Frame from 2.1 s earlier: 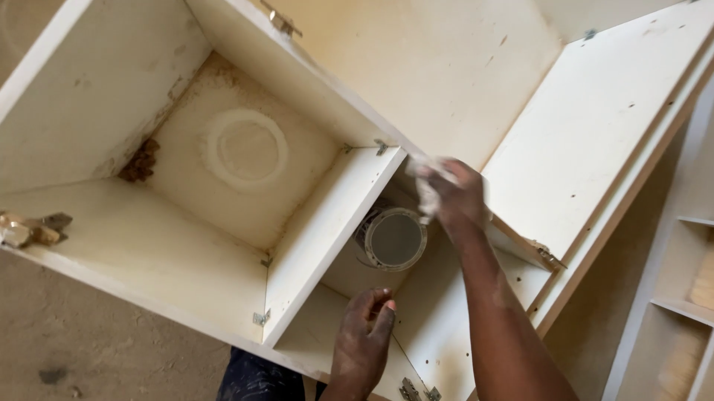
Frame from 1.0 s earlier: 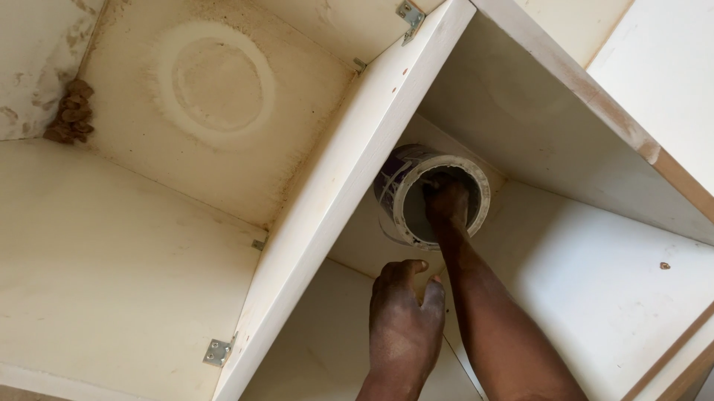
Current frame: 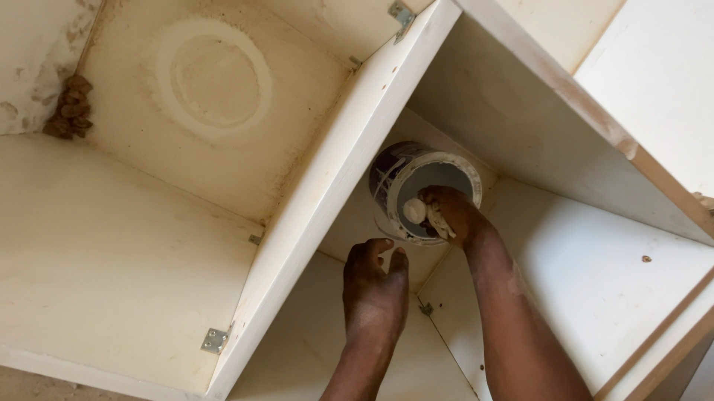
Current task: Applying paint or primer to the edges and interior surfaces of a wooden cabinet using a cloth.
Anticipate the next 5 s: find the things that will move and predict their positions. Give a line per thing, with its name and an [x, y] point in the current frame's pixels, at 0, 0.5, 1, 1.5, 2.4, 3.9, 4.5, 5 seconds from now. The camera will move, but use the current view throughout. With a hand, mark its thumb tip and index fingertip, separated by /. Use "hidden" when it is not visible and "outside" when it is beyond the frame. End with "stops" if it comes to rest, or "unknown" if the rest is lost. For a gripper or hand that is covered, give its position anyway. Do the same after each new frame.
wadded white cloth: [428, 216] [462, 243] [643, 227] [544, 101] [500, 66] [665, 213] [576, 140] [438, 210]
left hand: [397, 253]/[396, 245] [390, 237]/[397, 231] [440, 229]/[448, 225] [438, 225]/[446, 222] [480, 241]/[463, 257] [476, 246]/[480, 247] [468, 270]/[469, 270] [430, 249]/[427, 247]
right hand: [426, 224]/[419, 198] [456, 219]/[443, 215] [656, 212]/[649, 195] [549, 110]/[560, 100] [517, 81]/[523, 61] [680, 225]/[659, 214] [618, 121]/[566, 120] [438, 215]/[442, 206]

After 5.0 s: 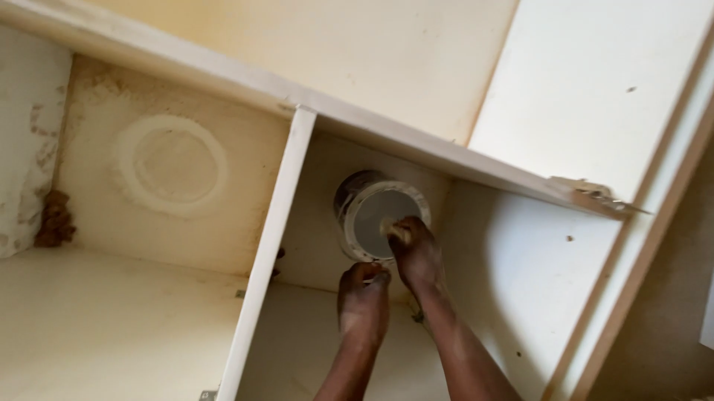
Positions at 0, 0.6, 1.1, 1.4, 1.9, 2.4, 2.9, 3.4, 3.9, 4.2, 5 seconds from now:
wadded white cloth: [394, 229] [388, 201] [389, 226] [379, 235] [373, 235] [526, 307] [665, 233] [606, 287] [617, 306] [614, 275] [661, 263]
left hand: [385, 271]/[386, 267] [367, 280]/[370, 275] [362, 281]/[365, 277] [363, 282]/[366, 276] [358, 283]/[363, 274] [406, 327]/[416, 327] [454, 359]/[464, 357] [495, 379]/[502, 375] [526, 395]/[531, 393] outside/[557, 400] [553, 399]/[556, 394]
right hand: [394, 235]/[397, 225] [384, 202]/[380, 203] [393, 221]/[393, 221] [377, 230]/[373, 222] [373, 228]/[380, 230] [532, 296]/[515, 275] [675, 237]/[676, 216] [620, 293]/[609, 273] [623, 316]/[596, 303] [617, 290]/[608, 275] [637, 276]/[633, 267]

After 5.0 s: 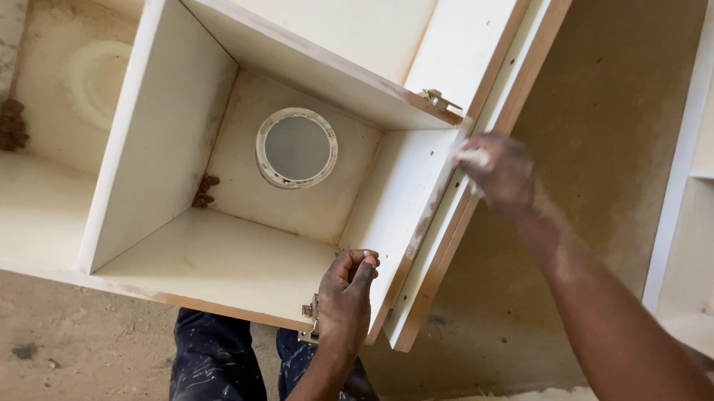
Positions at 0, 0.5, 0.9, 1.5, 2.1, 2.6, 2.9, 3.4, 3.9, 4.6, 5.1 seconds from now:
wadded white cloth: [471, 158] [441, 214] [435, 146] [373, 320] [387, 317] [426, 244] [398, 289] [380, 337] [362, 361] [416, 242] [311, 170]
left hand: [370, 261]/[379, 262] [374, 267]/[383, 269] [370, 281]/[378, 282] [350, 271]/[358, 272] [354, 278]/[362, 279] [353, 289]/[362, 289] [342, 295]/[352, 294] [300, 333]/[312, 327] outside/[289, 392] [357, 279]/[364, 270] [282, 235]/[294, 227]
right hand: [449, 167]/[457, 166] [430, 216]/[434, 209] [445, 154]/[442, 152] [373, 325]/[370, 323] [382, 319]/[387, 323] [409, 242]/[415, 248] [390, 290]/[397, 303] [384, 342]/[376, 329] [361, 372]/[361, 344] [409, 248]/[406, 234] [303, 177]/[312, 173]

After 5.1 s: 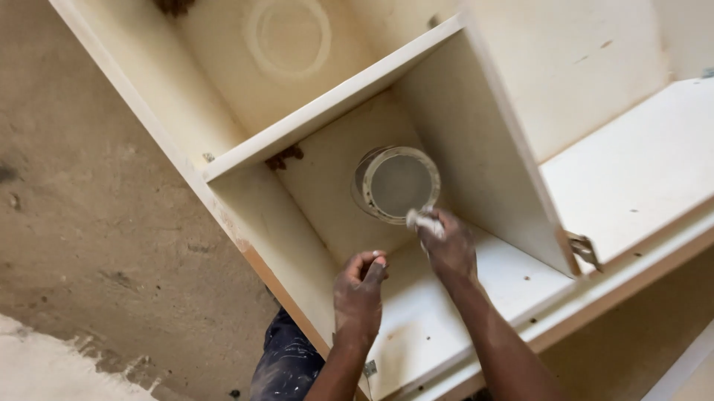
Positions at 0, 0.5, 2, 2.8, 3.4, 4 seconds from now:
wadded white cloth: [425, 223] [393, 173] [399, 203] [293, 275] [304, 312] [251, 302]
left hand: [379, 265]/[387, 262] [391, 243]/[378, 231] [407, 258]/[397, 245] [224, 364]/[240, 343] [218, 360]/[233, 338] [212, 346]/[228, 319]
right hand: [418, 225]/[419, 224] [387, 173]/[389, 173] [413, 203]/[399, 200] [285, 286]/[295, 271] [294, 311]/[307, 296] [244, 299]/[252, 294]

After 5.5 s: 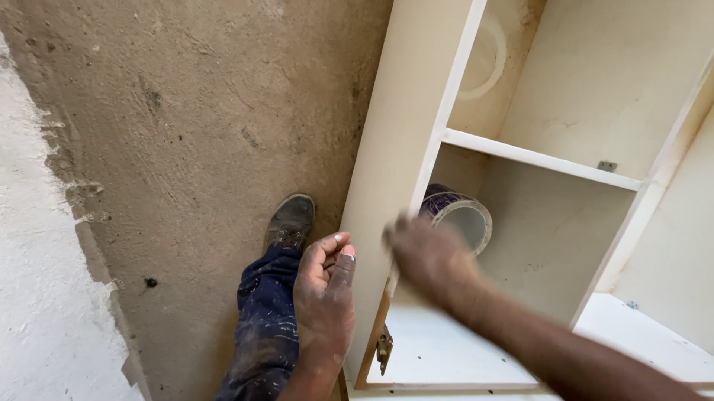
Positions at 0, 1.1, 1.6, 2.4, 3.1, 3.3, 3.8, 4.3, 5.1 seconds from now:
wadded white cloth: [389, 236] [395, 261] [482, 142] [585, 171] [481, 235] [462, 240] [445, 215] [436, 234] [446, 249]
left hand: [347, 249]/[347, 233] [353, 237]/[354, 224] [367, 226]/[367, 215] [448, 249]/[449, 244] [462, 315]/[455, 301] [465, 302]/[447, 276] [457, 293]/[437, 266] [452, 299]/[433, 273] [464, 334]/[461, 327]
right hand: [406, 242]/[403, 244] [402, 259]/[403, 260] [477, 141]/[475, 147] [579, 166]/[579, 173] [479, 234]/[479, 226] [463, 239]/[468, 237] [445, 212]/[439, 217] [438, 234]/[437, 232] [443, 248]/[438, 243]

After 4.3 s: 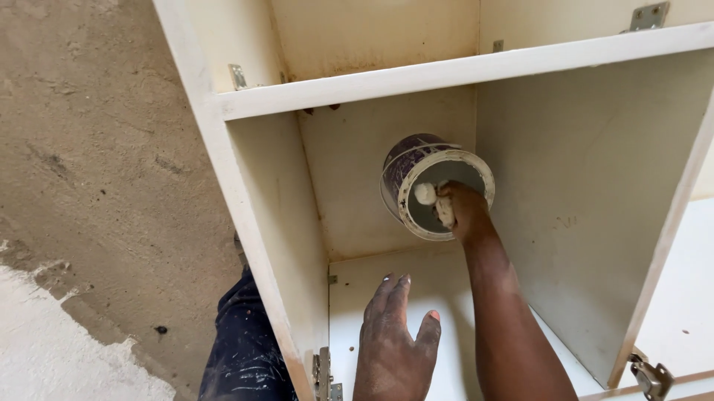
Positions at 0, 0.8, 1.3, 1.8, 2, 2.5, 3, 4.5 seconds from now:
wadded white cloth: [435, 200] [433, 230] [391, 400] [323, 382] [310, 387] [304, 294] [259, 153] [304, 357]
left hand: [430, 315]/[405, 278] [431, 388]/[437, 366] outside outside outside outside outside outside
right hand: [438, 201]/[436, 198] [429, 229]/[420, 225] outside/[365, 367] [321, 398]/[327, 372] [309, 395]/[304, 374] [312, 308]/[310, 292] [247, 168]/[264, 150] [305, 355]/[303, 347]

